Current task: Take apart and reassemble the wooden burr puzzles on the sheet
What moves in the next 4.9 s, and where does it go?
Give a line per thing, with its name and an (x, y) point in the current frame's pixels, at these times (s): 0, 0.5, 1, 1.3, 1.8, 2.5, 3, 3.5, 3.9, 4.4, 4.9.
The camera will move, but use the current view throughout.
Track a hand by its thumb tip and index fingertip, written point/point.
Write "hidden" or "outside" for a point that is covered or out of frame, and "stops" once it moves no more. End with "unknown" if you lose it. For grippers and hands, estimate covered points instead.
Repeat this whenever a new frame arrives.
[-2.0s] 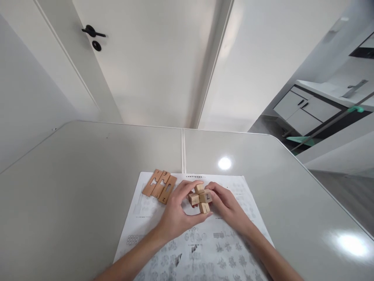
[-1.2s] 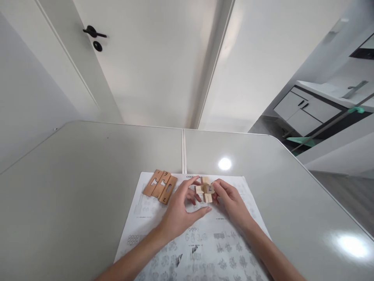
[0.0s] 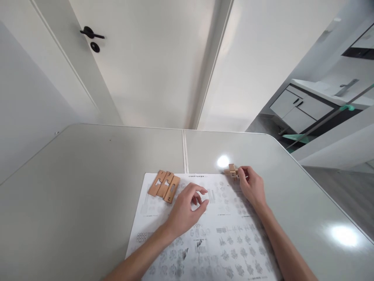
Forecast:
flat notched wooden piece: (157, 183) (157, 183) (158, 180) (157, 180) (171, 193) (174, 205) (172, 197) (191, 204) (183, 190) (175, 186) (174, 184)
flat notched wooden piece marked 3: (165, 185) (165, 185) (164, 185) (163, 185) (177, 201) (185, 211) stops
flat slotted wooden piece marked 2: (172, 189) (172, 189) (170, 189) (170, 190) (182, 210) (190, 222) (200, 218) (210, 210) (208, 208) (202, 214) (202, 214)
left hand: (207, 201)/(207, 197) (206, 204)/(210, 204) (166, 197)/(162, 181) (167, 198)/(160, 180) (172, 218)/(173, 193) (166, 214)/(163, 214) (159, 202)/(159, 212) (180, 198)/(179, 210) (173, 192)/(172, 202) (167, 190)/(167, 197) (169, 193)/(166, 192)
right hand: (240, 168)/(238, 173) (250, 167)/(245, 169) (215, 220)/(212, 231) (213, 219)/(211, 229) (214, 218)/(211, 227) (183, 236)/(199, 208) (197, 228)/(209, 205) (206, 224)/(218, 196) (205, 221)/(216, 195) (199, 226)/(208, 204) (200, 224)/(208, 203)

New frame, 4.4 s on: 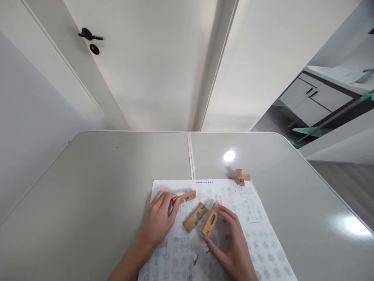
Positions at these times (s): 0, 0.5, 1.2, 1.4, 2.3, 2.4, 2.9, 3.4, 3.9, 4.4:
flat notched wooden piece marked 3: (195, 217) (195, 217) (196, 216) (197, 218) (198, 221) (199, 221) (200, 225) (201, 228) (203, 230) (210, 238)
flat slotted wooden piece marked 2: (211, 220) (212, 219) (214, 218) (214, 219) (215, 228) (215, 229) (210, 231) (208, 233) (208, 235) (200, 236)
left hand: (178, 199)/(177, 205) (178, 200)/(176, 200) (192, 221)/(187, 220) (193, 222)/(189, 222) (188, 212)/(184, 230) (188, 211)/(183, 230) (191, 215)/(187, 233) (192, 217)/(187, 235) (195, 222)/(189, 236) (199, 227)/(200, 243)
right hand: (210, 233)/(217, 211) (210, 230)/(217, 210) (212, 230)/(219, 212) (212, 231)/(220, 213) (213, 244)/(222, 217) (213, 246)/(223, 216) (209, 251)/(217, 215) (207, 251)/(214, 213) (206, 258)/(213, 216) (199, 260)/(206, 216)

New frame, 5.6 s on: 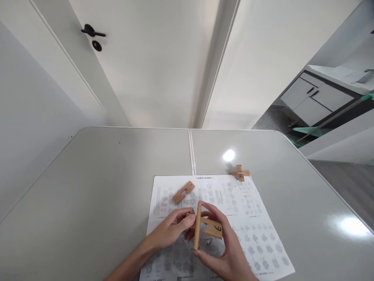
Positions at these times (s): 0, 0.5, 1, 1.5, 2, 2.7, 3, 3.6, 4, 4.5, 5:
flat notched wooden piece: (183, 192) (183, 193) (182, 194) (188, 193) (200, 191) (198, 194) (198, 194) (197, 196) (198, 197) (199, 197) (194, 201)
flat notched wooden piece marked 3: (207, 226) (184, 189) (167, 178) (171, 179) (173, 179) (181, 185) (182, 185) (181, 186) (181, 186) (181, 187) (188, 193)
flat slotted wooden piece marked 2: (198, 226) (179, 195) (169, 186) (172, 188) (173, 188) (181, 193) (182, 194) (181, 195) (181, 194) (182, 195) (188, 200)
left hand: (196, 216)/(193, 230) (174, 193)/(182, 199) (169, 190)/(171, 199) (173, 191)/(173, 204) (175, 193)/(176, 203) (185, 198)/(184, 208) (184, 198)/(184, 207) (184, 198)/(183, 212) (183, 198)/(184, 209) (184, 199)/(187, 207) (190, 206)/(192, 218)
right hand: (198, 246)/(205, 205) (196, 222)/(200, 198) (177, 205)/(188, 183) (185, 201)/(194, 182) (200, 203)/(207, 181) (199, 206)/(202, 184) (200, 207)/(202, 184) (198, 210)/(204, 185) (198, 211)/(203, 186) (199, 213)/(205, 188) (194, 217)/(203, 192)

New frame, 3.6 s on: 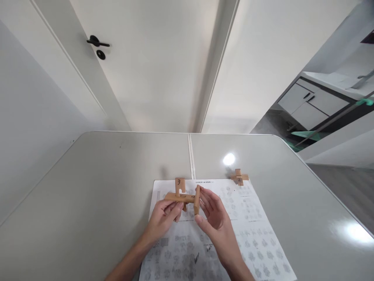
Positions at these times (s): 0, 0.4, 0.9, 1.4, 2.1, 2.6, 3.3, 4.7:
flat notched wooden piece: (197, 200) (197, 200) (198, 200) (194, 205) (191, 213) (194, 212) (239, 202) (251, 198)
flat notched wooden piece marked 3: (181, 190) (181, 190) (181, 191) (188, 197) (192, 200) (196, 201) (240, 198) (254, 195)
flat slotted wooden piece marked 2: (181, 198) (181, 198) (182, 199) (188, 204) (194, 208) (196, 206) (241, 202) (256, 198)
left hand: (184, 202)/(183, 216) (183, 202)/(184, 213) (184, 202)/(187, 211) (190, 210)/(192, 222) (194, 220)/(195, 231) (195, 220)/(196, 231) (195, 218)/(200, 224) (194, 216)/(198, 223)
right hand: (198, 214)/(203, 189) (197, 214)/(203, 190) (198, 216)/(205, 192) (194, 221)/(203, 195) (192, 224)/(200, 196) (195, 223)/(204, 195) (239, 210)/(249, 196) (261, 210)/(276, 200)

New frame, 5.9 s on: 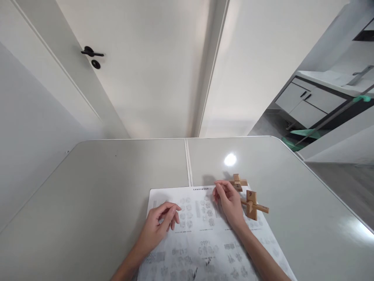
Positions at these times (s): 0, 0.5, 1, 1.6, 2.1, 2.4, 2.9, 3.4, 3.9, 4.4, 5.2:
small light wooden burr puzzle: (237, 183) (237, 183) (237, 183) (237, 183) (239, 179) (238, 180) (237, 179) (237, 179) (235, 180) (218, 192) (183, 216)
left hand: (175, 208)/(179, 214) (175, 207)/(180, 214) (175, 208)/(180, 215) (176, 207)/(180, 214) (176, 207)/(180, 214) (176, 207)/(180, 214) (176, 207)/(180, 214) (176, 208)/(180, 214) (176, 209)/(180, 216) (176, 211)/(180, 217) (180, 227)/(188, 207)
right hand: (217, 183)/(216, 186) (227, 181)/(226, 184) (233, 179)/(230, 183) (233, 178)/(232, 180) (226, 179)/(231, 177) (227, 180)/(233, 177) (226, 182)/(235, 179) (225, 182)/(234, 180) (226, 182)/(233, 184) unknown

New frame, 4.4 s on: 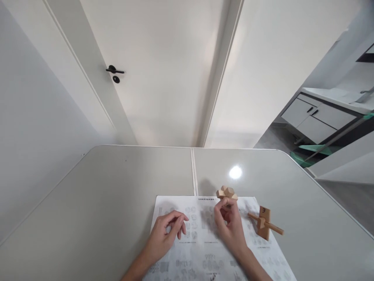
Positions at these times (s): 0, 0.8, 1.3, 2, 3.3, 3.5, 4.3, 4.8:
small light wooden burr puzzle: (225, 202) (189, 224) (189, 225) (191, 226) (192, 231) (192, 231) (195, 238) (195, 235)
left hand: (183, 217)/(186, 224) (188, 232)/(194, 214) (191, 241)/(189, 210) (194, 242)/(191, 209) (196, 246)/(196, 216) (195, 247)/(196, 217) (194, 243)/(202, 224) (198, 253)/(199, 217)

